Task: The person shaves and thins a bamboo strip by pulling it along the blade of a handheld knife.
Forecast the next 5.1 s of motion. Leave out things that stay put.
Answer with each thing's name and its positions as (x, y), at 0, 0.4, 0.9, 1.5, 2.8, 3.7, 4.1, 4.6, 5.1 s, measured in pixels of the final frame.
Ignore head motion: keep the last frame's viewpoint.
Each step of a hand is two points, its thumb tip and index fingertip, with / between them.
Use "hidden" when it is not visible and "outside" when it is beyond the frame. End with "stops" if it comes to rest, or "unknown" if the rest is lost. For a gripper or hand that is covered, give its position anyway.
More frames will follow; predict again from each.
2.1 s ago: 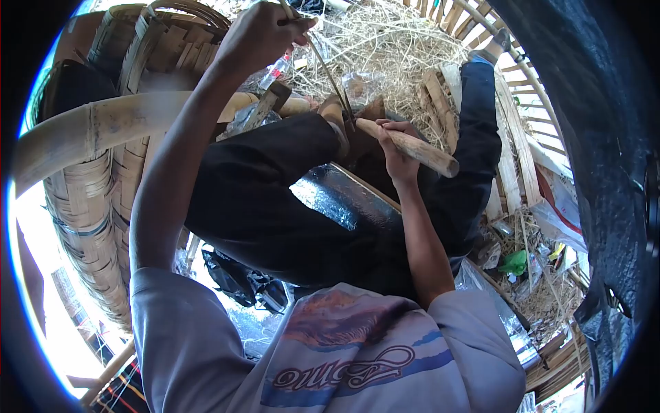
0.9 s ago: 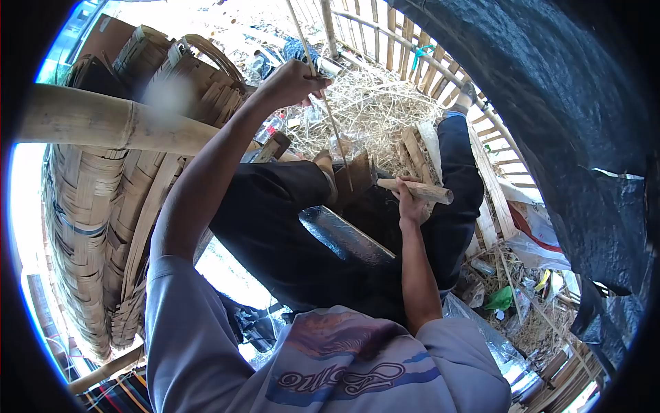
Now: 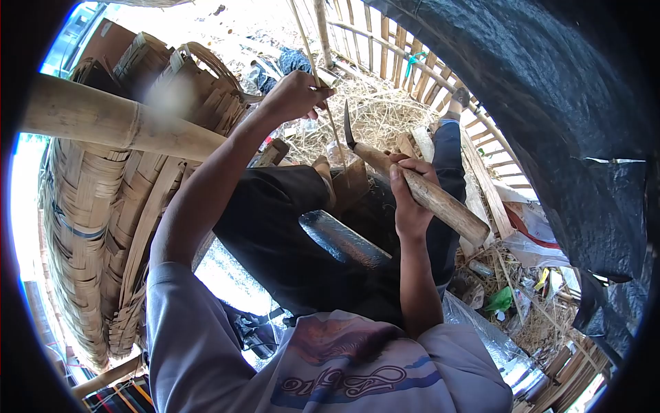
thin bamboo strip: (318, 83) (329, 71) (326, 75) (314, 81) (316, 99) (310, 90) (308, 83) stops
knife with long wooden handle: (404, 181) (395, 181) (394, 183) (392, 183) (381, 193) (396, 191) (396, 192) (392, 182) (382, 166)
left hand: (332, 91)/(324, 102) (342, 96)/(331, 103) (341, 97)/(330, 103) (329, 92)/(320, 99) (319, 89)/(313, 98) (318, 92)/(310, 92) (321, 96)/(309, 98) (324, 99)/(307, 102) (326, 97)/(311, 103)
right hand: (395, 170)/(403, 164) (375, 165)/(390, 158) (374, 166)/(383, 161) (372, 169)/(383, 163) (370, 183)/(374, 181) (387, 185)/(389, 184) (386, 186)/(389, 184) (381, 176)/(386, 171) (368, 157)/(373, 150)

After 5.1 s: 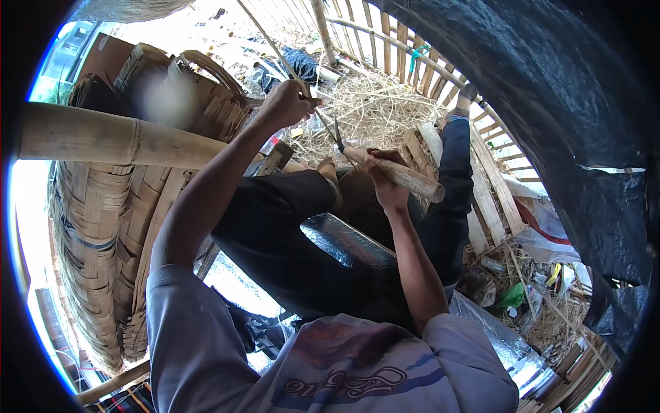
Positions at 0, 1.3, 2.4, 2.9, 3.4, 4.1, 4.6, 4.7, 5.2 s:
thin bamboo strip: (303, 89) (310, 95) (310, 100) (314, 102) (308, 103) (310, 105) stops
knife with long wooden handle: (384, 169) (390, 190) (386, 191) (377, 187) (382, 189) stops
right hand: (369, 161)/(374, 153) (376, 186)/(382, 181) (372, 184)/(377, 179) (367, 177)/(372, 173) (370, 179)/(374, 175) (367, 177)/(371, 173) (368, 181)/(371, 178) stops

